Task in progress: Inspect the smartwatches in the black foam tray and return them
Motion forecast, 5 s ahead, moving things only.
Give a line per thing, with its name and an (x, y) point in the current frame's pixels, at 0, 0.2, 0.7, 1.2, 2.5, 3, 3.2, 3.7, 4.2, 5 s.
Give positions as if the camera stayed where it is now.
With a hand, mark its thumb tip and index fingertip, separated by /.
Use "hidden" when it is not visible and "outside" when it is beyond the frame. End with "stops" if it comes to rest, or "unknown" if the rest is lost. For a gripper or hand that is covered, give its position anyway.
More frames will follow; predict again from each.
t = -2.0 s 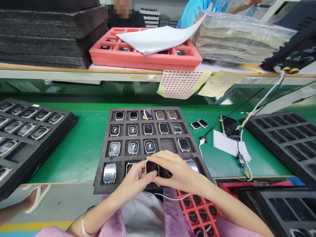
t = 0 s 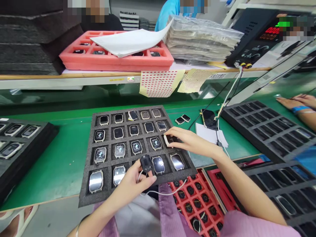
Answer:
black charging puck with white cable: (146, 163) (146, 163) hidden hidden (150, 169) (150, 166) hidden hidden hidden hidden
silver smartwatch body: (169, 140) (156, 163) (143, 166) (146, 167) (171, 141) stops
silver smartwatch body: (177, 162) (177, 162) (177, 162) (177, 162) (177, 161) (172, 167) (153, 171) (147, 169) (147, 172) (149, 173)
left hand: (156, 176)/(154, 168) (157, 179)/(155, 165) (149, 166)/(154, 162) (150, 168)/(154, 165) (158, 177)/(157, 174) (157, 182)/(159, 174) (158, 186)/(157, 175) (153, 173)/(153, 178) (154, 175)/(152, 178) (154, 177)/(153, 180)
right hand: (169, 145)/(164, 137) (159, 170)/(150, 152) (142, 176)/(137, 160) (146, 180)/(140, 158) (183, 167)/(175, 155) (175, 174)/(168, 159) (159, 179)/(152, 162) (152, 178)/(145, 162) (146, 183)/(143, 164) (149, 185)/(145, 166)

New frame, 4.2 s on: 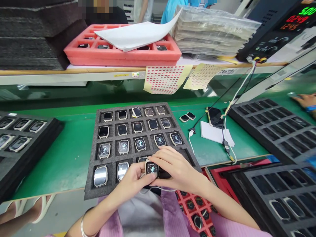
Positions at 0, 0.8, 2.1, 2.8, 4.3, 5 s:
silver smartwatch body: (152, 169) (154, 170) (167, 167) hidden (178, 156) (178, 156)
silver smartwatch body: hidden hidden hidden (161, 159) (143, 160) (143, 162)
left hand: (159, 172)/(156, 175) (158, 175)/(157, 177) (156, 176)/(152, 162) (152, 169)/(153, 160) (150, 163)/(152, 163) (148, 164)/(152, 162)
right hand: (151, 180)/(148, 161) (153, 182)/(150, 163) (166, 174)/(166, 162) (160, 163)/(157, 150) (147, 168)/(142, 156) (145, 169)/(140, 156)

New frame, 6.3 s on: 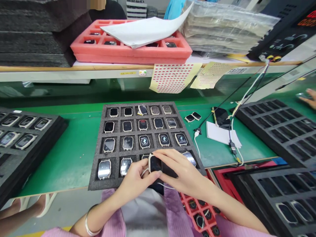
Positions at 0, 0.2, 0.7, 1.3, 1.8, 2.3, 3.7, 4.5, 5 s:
silver smartwatch body: (146, 157) (146, 157) (146, 157) (146, 157) (146, 157) (148, 163) (135, 165) (139, 163) (143, 166)
left hand: (160, 171)/(159, 170) (157, 166)/(159, 164) (155, 166)/(157, 166) (156, 167)/(156, 167) (161, 173)/(159, 168) (137, 163)/(140, 159) (139, 170)/(140, 171) (143, 166)/(146, 167) (146, 173)/(149, 168)
right hand: (158, 170)/(152, 156) (154, 169)/(148, 155) (152, 171)/(148, 155) (152, 173)/(148, 156) (157, 174)/(153, 158) (156, 170)/(154, 161) (137, 173)/(129, 158) (141, 173)/(133, 153) (144, 174)/(139, 159)

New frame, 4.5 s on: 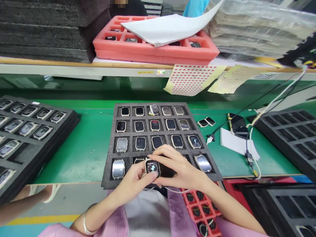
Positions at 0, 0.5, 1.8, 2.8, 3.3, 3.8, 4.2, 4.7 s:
silver smartwatch body: (153, 168) (157, 172) (156, 171) (153, 171) (161, 165) hidden hidden hidden
silver smartwatch body: (139, 161) (139, 161) (139, 161) (139, 161) (139, 161) (139, 166) (124, 167) (123, 169)
left hand: (158, 171)/(160, 172) (160, 179)/(162, 174) (162, 182)/(163, 167) (159, 176)/(159, 168) (126, 164)/(133, 168) (119, 158)/(131, 159) (124, 160)/(135, 164) (133, 168)/(130, 174)
right hand: (155, 178)/(148, 157) (159, 180)/(153, 163) (158, 179)/(153, 164) (158, 176)/(152, 161) (152, 172)/(149, 161) (144, 170)/(141, 161) (130, 169)/(124, 160) (129, 173)/(122, 162)

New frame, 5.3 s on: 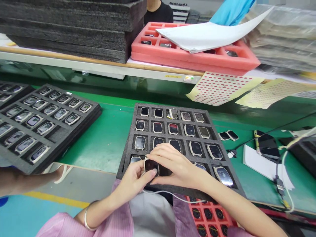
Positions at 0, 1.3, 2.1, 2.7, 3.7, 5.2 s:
black charging puck with white cable: hidden hidden (145, 165) (118, 166) hidden hidden
silver smartwatch body: (151, 167) (151, 170) (160, 164) hidden hidden (158, 168)
silver smartwatch body: (135, 161) (135, 161) (135, 161) (134, 164) (136, 167) (136, 169)
left hand: (158, 169)/(153, 175) (157, 172)/(155, 175) (150, 172)/(152, 172) (122, 170)/(129, 167) (143, 170)/(144, 170) (143, 198)/(141, 159)
right hand: (153, 182)/(146, 160) (151, 179)/(147, 162) (157, 172)/(155, 157) (133, 170)/(135, 161) (139, 176)/(132, 162) (145, 220)/(131, 196)

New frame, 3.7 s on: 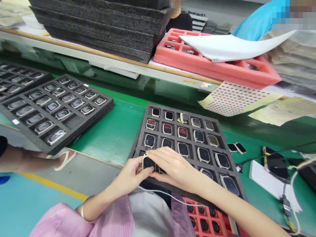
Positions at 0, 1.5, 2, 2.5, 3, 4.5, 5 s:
black charging puck with white cable: hidden hidden (260, 170) (248, 157) stops
silver smartwatch body: hidden (167, 168) (167, 168) (167, 168) (163, 164) (192, 162) (192, 168)
silver smartwatch body: (149, 163) (151, 164) (153, 164) (153, 164) (151, 159) (164, 160) (167, 163)
left hand: (155, 166)/(154, 168) (158, 192)/(155, 156) (144, 161)/(142, 166) (144, 156)/(147, 170) (153, 159)/(151, 150) (172, 163)/(170, 147) (176, 166)/(172, 149)
right hand: (151, 171)/(146, 157) (158, 212)/(146, 188) (277, 171)/(267, 170) (264, 163)/(259, 159) (164, 164)/(163, 161) (199, 163)/(189, 148) (196, 173)/(188, 156)

